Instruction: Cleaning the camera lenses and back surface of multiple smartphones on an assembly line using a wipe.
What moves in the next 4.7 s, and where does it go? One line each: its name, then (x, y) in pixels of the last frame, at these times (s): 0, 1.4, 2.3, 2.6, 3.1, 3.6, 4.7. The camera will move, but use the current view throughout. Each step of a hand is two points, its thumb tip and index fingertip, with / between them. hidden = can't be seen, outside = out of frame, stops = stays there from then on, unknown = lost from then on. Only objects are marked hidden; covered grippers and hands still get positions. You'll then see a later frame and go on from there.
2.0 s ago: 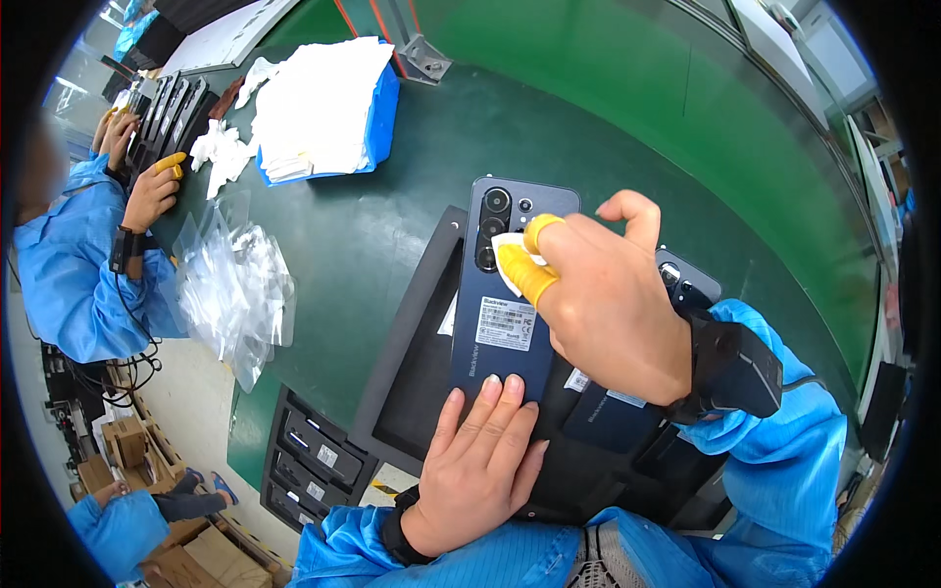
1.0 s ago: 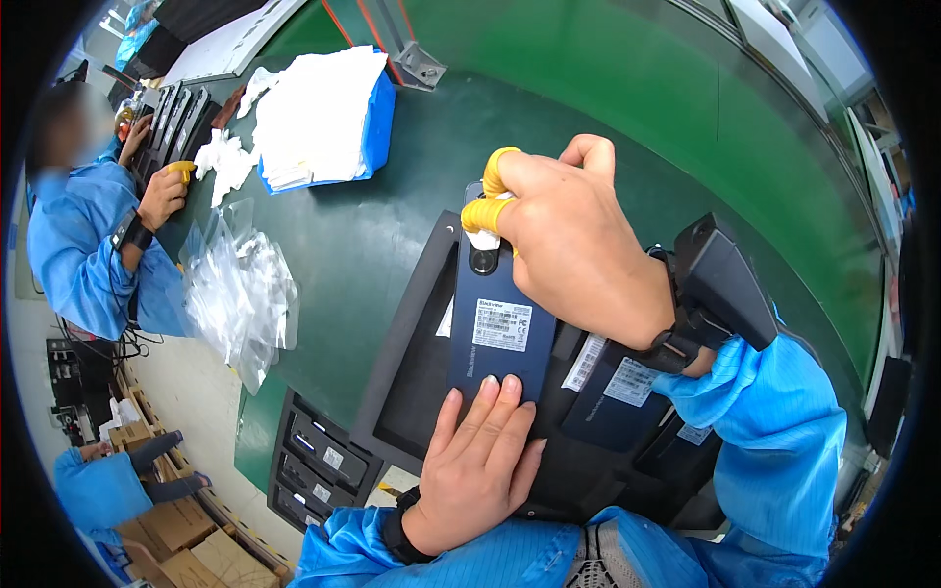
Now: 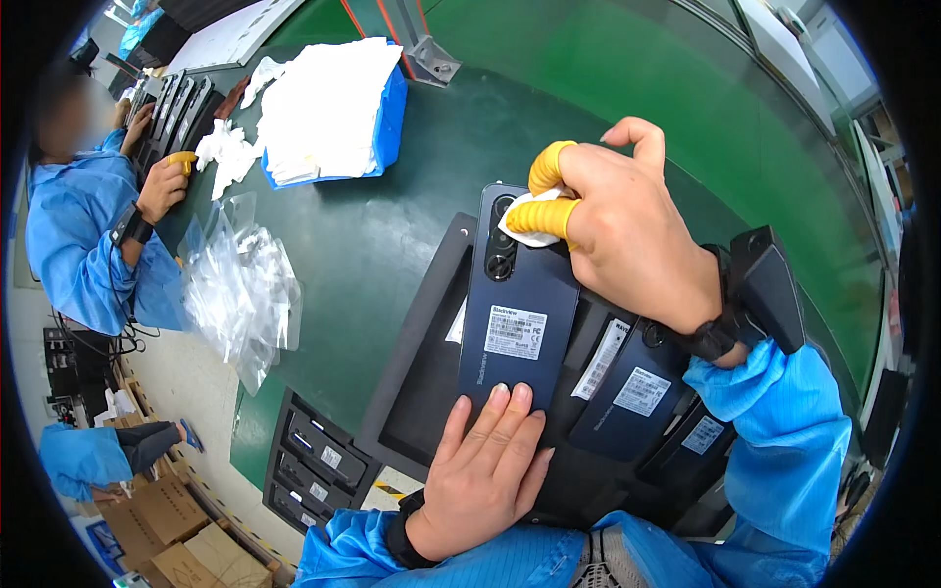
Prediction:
white folded wipe: (529, 220) (516, 202) (532, 214) (543, 209) (537, 260) (745, 327) (604, 297)
right hand: (562, 233)/(534, 234) (567, 208)/(520, 190) (581, 217)/(536, 199) (596, 216)/(551, 194) (605, 263)/(564, 239) (766, 353)/(753, 327) (668, 308)/(647, 278)

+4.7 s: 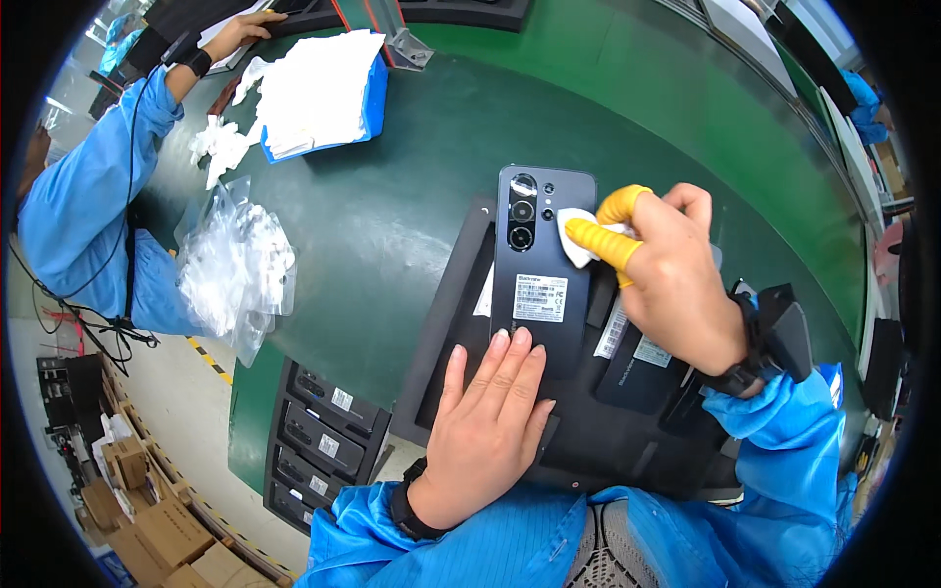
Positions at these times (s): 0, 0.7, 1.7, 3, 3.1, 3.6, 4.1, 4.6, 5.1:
black foam tray: (585, 397) (585, 397) (585, 397) (585, 397) (654, 395) (657, 402) (660, 403) (659, 397) (651, 392)
dark blue smartphone: (543, 272) (543, 272) (543, 272) (543, 272) (540, 273) (556, 277) (565, 284) (559, 279) (519, 283)
dark blue smartphone: (647, 357) (647, 357) (647, 357) (647, 357) (670, 323) (675, 326) (676, 330) (671, 321) (645, 312)
dark blue smartphone: (691, 404) (691, 404) (691, 404) (691, 404) (721, 362) (722, 364) (722, 367) (720, 360) (712, 353)
white folded wipe: (576, 237) (575, 243) (805, 247) (782, 446) stops
left hand: (539, 407)/(537, 350) (537, 407)/(537, 353) (503, 399)/(506, 351) (384, 318)/(364, 283) (383, 298)/(367, 284) (403, 295)/(397, 293) (424, 312)/(419, 303) (426, 346)/(414, 304) (376, 350)/(366, 305)
right hand: (638, 237)/(613, 211) (624, 252)/(605, 227) (822, 306)/(824, 279) (742, 466)/(758, 448) (736, 450)/(752, 436) (746, 447)/(758, 436) (747, 447)/(755, 438) (749, 449)/(758, 439) (754, 447)/(762, 434)

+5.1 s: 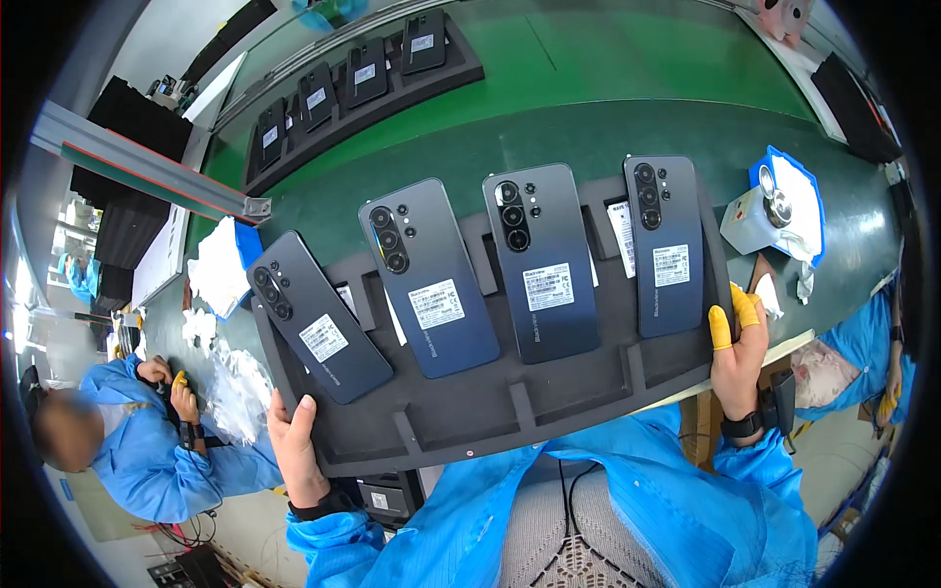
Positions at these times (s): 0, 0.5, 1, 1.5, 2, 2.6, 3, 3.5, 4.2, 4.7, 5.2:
dark blue smartphone: (316, 319) (328, 316) (337, 308) stops
dark blue smartphone: (665, 247) (653, 258) stops
white folded wipe: (734, 287) (734, 287) (734, 287) (728, 288) (801, 224) (779, 265) (737, 284) stops
white folded wipe: (767, 295) (767, 295) (767, 295) (767, 295) (767, 295) (767, 295) (763, 300) (805, 284) (781, 185) (514, 232) (495, 232)
left hand: (306, 396)/(299, 375) (306, 388)/(303, 371) (298, 369)/(280, 354) (515, 430)/(504, 389) (546, 410)/(526, 362) (529, 402)/(525, 358) (524, 399)/(522, 359) (541, 396)/(536, 356) (566, 402)/(557, 362) (568, 407)/(560, 367) (567, 408)/(563, 368)
right hand: (726, 306)/(730, 286) (723, 311)/(726, 292) (800, 296)/(801, 280) (760, 288)/(760, 269) (805, 226)/(800, 202) (782, 276)/(782, 258) (767, 316)/(771, 297) (815, 303)/(803, 274) (799, 224)/(782, 188) (560, 244)/(526, 225) (541, 247)/(507, 226)

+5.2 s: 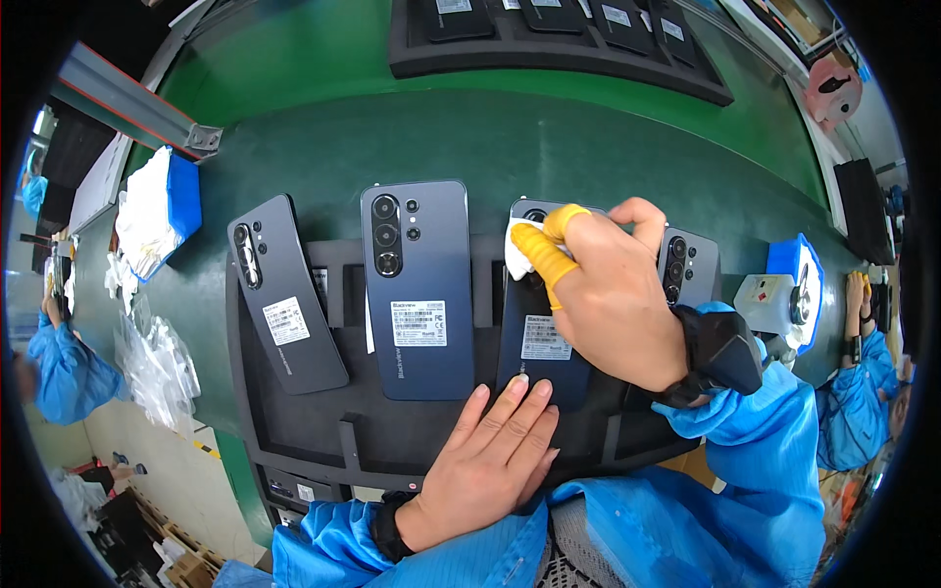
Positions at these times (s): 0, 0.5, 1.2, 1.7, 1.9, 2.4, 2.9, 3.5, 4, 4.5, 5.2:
white folded wipe: (519, 247) (578, 201) (625, 182) (620, 228) (702, 226) (768, 344) (753, 359) (777, 369) (759, 366) (755, 385) (754, 385)
right hand: (564, 277)/(532, 242) (629, 224)/(582, 188) (640, 214)/(632, 202) (633, 252)/(620, 228) (719, 270)/(713, 247) (764, 373)/(773, 352) (756, 374)/(772, 360) (747, 364)/(761, 348) (741, 358)/(751, 345) (732, 379)/(754, 368) (524, 356)/(523, 339)

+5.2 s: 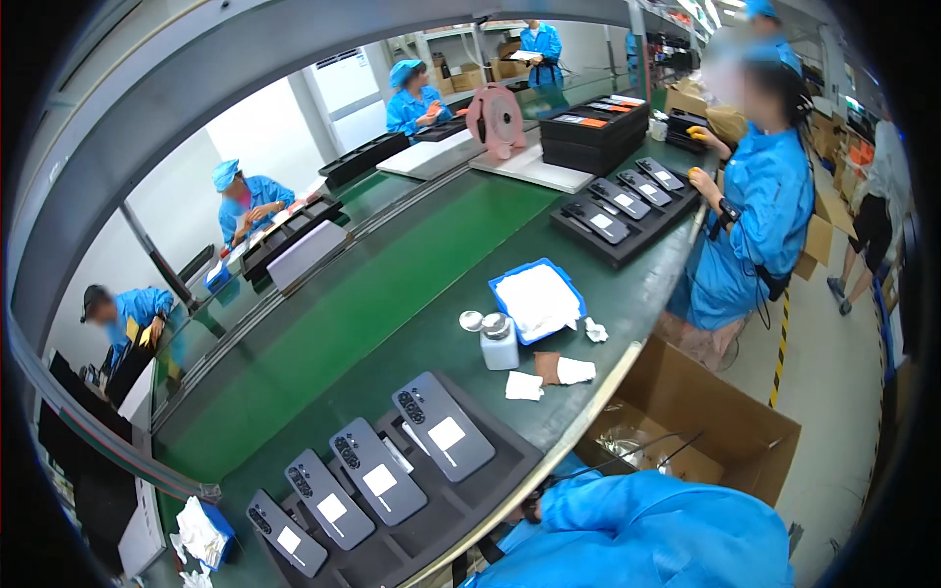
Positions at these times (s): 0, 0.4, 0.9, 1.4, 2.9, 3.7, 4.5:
left hand: (249, 587)/outside outside outside outside/(268, 587) outside (276, 587)/(272, 587) outside
right hand: (492, 506)/(483, 498) (463, 514)/(456, 509) (450, 516)/(445, 512) (501, 526)/(496, 521) (449, 540)/(440, 535) (496, 499)/(476, 469) (474, 497)/(450, 474)

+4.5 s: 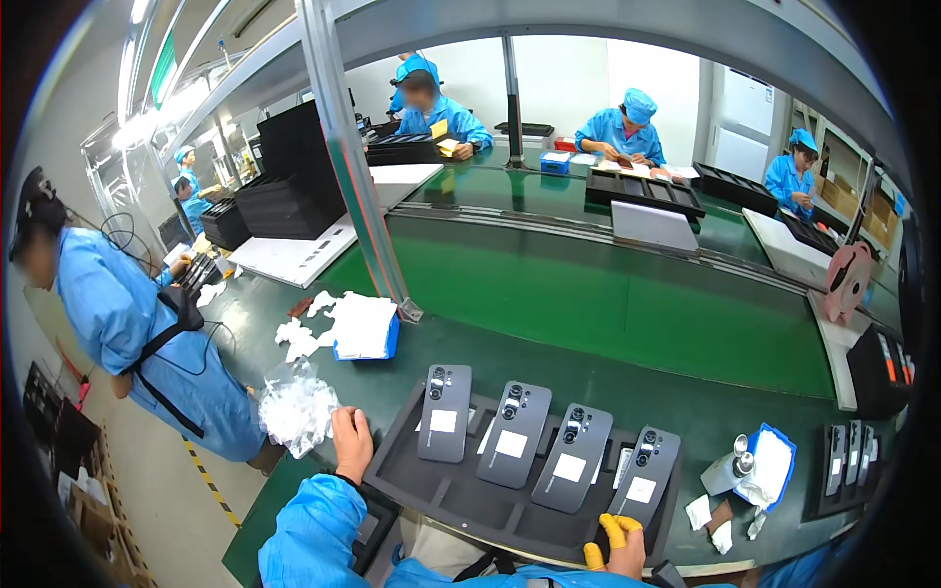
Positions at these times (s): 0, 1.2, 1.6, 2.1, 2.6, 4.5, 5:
black foam tray: (529, 473) (529, 473) (529, 473) (529, 481) (525, 490) (546, 429) (562, 398)
dark blue smartphone: (444, 413) (444, 413) (444, 413) (446, 412) (425, 420) (439, 420) (463, 386)
dark blue smartphone: (513, 435) (513, 435) (513, 435) (513, 434) (504, 440) (526, 419) (543, 387)
dark blue smartphone: (572, 457) (572, 457) (572, 457) (573, 459) (575, 465) (585, 418) (607, 381)
dark blue smartphone: (644, 478) (644, 478) (644, 478) (644, 481) (656, 488) (640, 407) (663, 373)
left hand: (358, 413)/(356, 413) (392, 433)/(381, 418) (380, 427)/(372, 419) (386, 417)/(384, 427) (380, 436)/(385, 439) (411, 417)/(421, 430) (432, 366)/(444, 382)
right hand: (594, 545)/(609, 519) (638, 516)/(654, 494) (628, 522)/(644, 501) (656, 534)/(677, 524) (666, 534)/(682, 521) (473, 460)/(475, 453) (535, 519)/(540, 494)

